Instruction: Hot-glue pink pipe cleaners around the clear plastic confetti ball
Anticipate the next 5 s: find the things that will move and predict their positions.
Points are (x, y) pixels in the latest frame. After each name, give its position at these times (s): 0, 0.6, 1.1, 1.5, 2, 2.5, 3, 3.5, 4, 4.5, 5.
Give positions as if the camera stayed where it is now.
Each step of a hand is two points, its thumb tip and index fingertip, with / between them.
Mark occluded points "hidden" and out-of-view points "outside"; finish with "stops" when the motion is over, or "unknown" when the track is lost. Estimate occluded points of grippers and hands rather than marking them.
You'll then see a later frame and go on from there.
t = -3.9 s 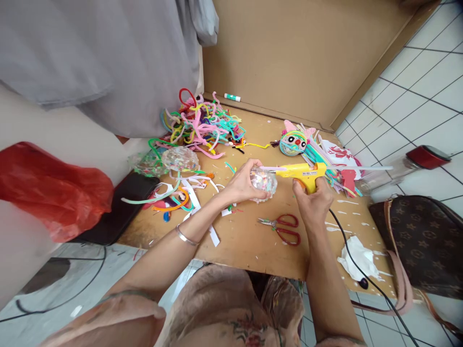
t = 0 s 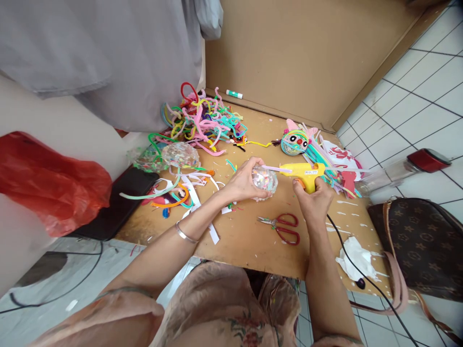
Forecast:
yellow hot glue gun: (304, 173) (302, 173) (302, 173) (302, 173) (302, 173) (298, 182) stops
pink pipe cleaner: (276, 169) (278, 172) (278, 173) (278, 173) (278, 171) (277, 169) (281, 175) (280, 186) (278, 186) (277, 191) (278, 194)
right hand: (296, 181)/(311, 192) (297, 183)/(310, 193) (297, 184)/(308, 192) (298, 183)/(310, 192) (294, 181)/(304, 190) (293, 186)/(301, 190) (287, 184)/(289, 168) (281, 191)/(274, 189) (280, 192)/(272, 191) (277, 194)/(270, 192) (276, 195)/(270, 192)

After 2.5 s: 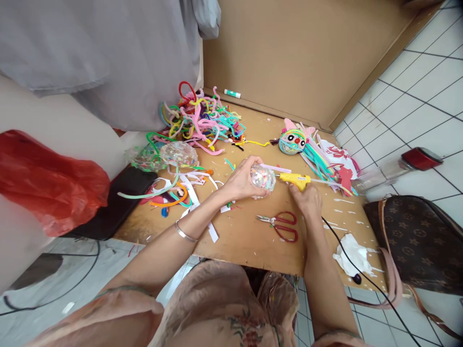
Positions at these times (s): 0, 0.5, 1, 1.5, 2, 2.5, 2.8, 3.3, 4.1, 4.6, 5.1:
pink pipe cleaner: (275, 168) (279, 174) (278, 184) (276, 185) (276, 190) stops
left hand: (266, 193)/(261, 165) (268, 194)/(264, 167) (269, 196)/(267, 169) (268, 197)/(267, 170) (270, 198)/(267, 172) stops
right hand: (290, 184)/(299, 189) (285, 182)/(287, 167) (279, 189)/(272, 187) (278, 190)/(270, 189) (275, 192)/(269, 190) stops

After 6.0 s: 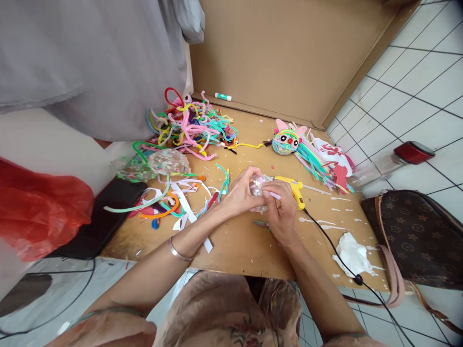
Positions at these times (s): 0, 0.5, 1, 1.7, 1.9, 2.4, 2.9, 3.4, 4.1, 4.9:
clear plastic confetti ball: (260, 191) (260, 191) (260, 191) (255, 185) (254, 186) (256, 185) (257, 184) (254, 182) (254, 183) (256, 185)
yellow hot glue gun: (292, 185) (292, 185) (292, 185) (292, 185) (292, 185) (292, 185) (292, 185) (292, 185) (303, 176) (287, 180)
pink pipe cleaner: (271, 193) (270, 193) (269, 196) (245, 162) (246, 161) (250, 160) (252, 162) (249, 162) (258, 168) (260, 170)
left hand: (268, 199)/(259, 180) (267, 198)/(260, 182) (266, 197)/(260, 183) (262, 173)/(248, 168) (261, 173)/(248, 169) (262, 178)/(251, 169) (267, 191)/(251, 168) (261, 187)/(246, 167) (262, 192)/(250, 170) (263, 195)/(252, 171)
right hand: (267, 193)/(261, 192) (267, 194)/(261, 192) (263, 194)/(260, 193) (249, 203)/(266, 171) (249, 200)/(260, 175) (251, 199)/(262, 176) (251, 199)/(263, 177) (303, 174)/(305, 178) (296, 179)/(306, 179) (291, 182)/(305, 191)

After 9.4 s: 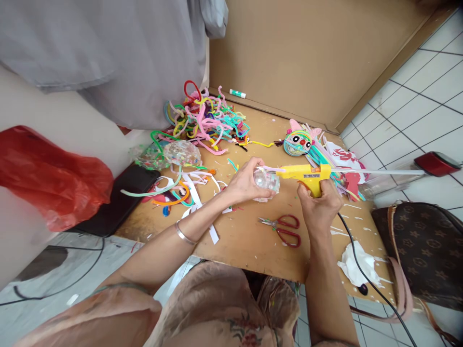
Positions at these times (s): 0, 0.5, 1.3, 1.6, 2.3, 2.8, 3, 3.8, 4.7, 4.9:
clear plastic confetti ball: (266, 182) (266, 182) (267, 184) (268, 187) (271, 190) stops
yellow hot glue gun: (308, 174) (309, 174) (299, 185) (308, 186) stops
pink pipe cleaner: (273, 170) (272, 169) (273, 169) (276, 171) (282, 186) (278, 183) stops
left hand: (273, 194)/(263, 169) (273, 193)/(263, 169) (273, 195)/(264, 169) (275, 198)/(267, 173) (277, 204)/(271, 177) (277, 203)/(270, 177) (277, 203)/(270, 176) (277, 201)/(269, 176) stops
right hand: (305, 185)/(313, 193) (304, 184)/(315, 195) (292, 189)/(304, 191) (301, 180)/(307, 175) (288, 192)/(281, 188) (285, 192)/(280, 193) (284, 193)/(279, 194) (284, 193)/(278, 192) stops

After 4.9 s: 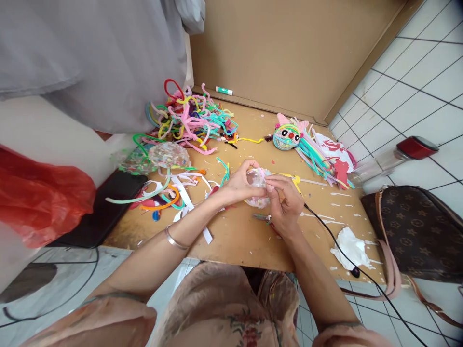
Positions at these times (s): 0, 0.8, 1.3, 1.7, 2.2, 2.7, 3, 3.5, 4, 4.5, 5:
clear plastic confetti ball: (258, 187) (257, 188) (260, 190) (264, 190) (268, 188) (268, 188) (268, 188) (267, 189) (267, 186) (252, 167) (255, 171)
yellow hot glue gun: (293, 180) (293, 180) (293, 180) (293, 180) (293, 180) (293, 180) (293, 180) (293, 180) (293, 180) (288, 180) (311, 164)
pink pipe cleaner: (266, 176) (264, 177) (266, 177) (273, 176) (276, 175) (276, 174) (276, 175) (275, 176) (272, 171) (248, 146) (254, 152)
left hand: (266, 193)/(257, 171) (268, 192)/(257, 172) (274, 193)/(262, 175) (274, 201)/(267, 174) (275, 216)/(270, 173) (275, 209)/(273, 165) (274, 208)/(275, 170) (272, 209)/(273, 172) (272, 202)/(269, 168) (259, 176)/(248, 152) (259, 181)/(250, 154)
right hand: (271, 187)/(265, 185) (271, 187)/(265, 184) (274, 187)/(267, 185) (284, 187)/(277, 186) (288, 185)/(280, 183) (288, 186)/(280, 183) (287, 184)/(280, 182) (284, 184)/(277, 182) (292, 180)/(283, 171) (280, 185)/(296, 186) (303, 172)/(315, 170)

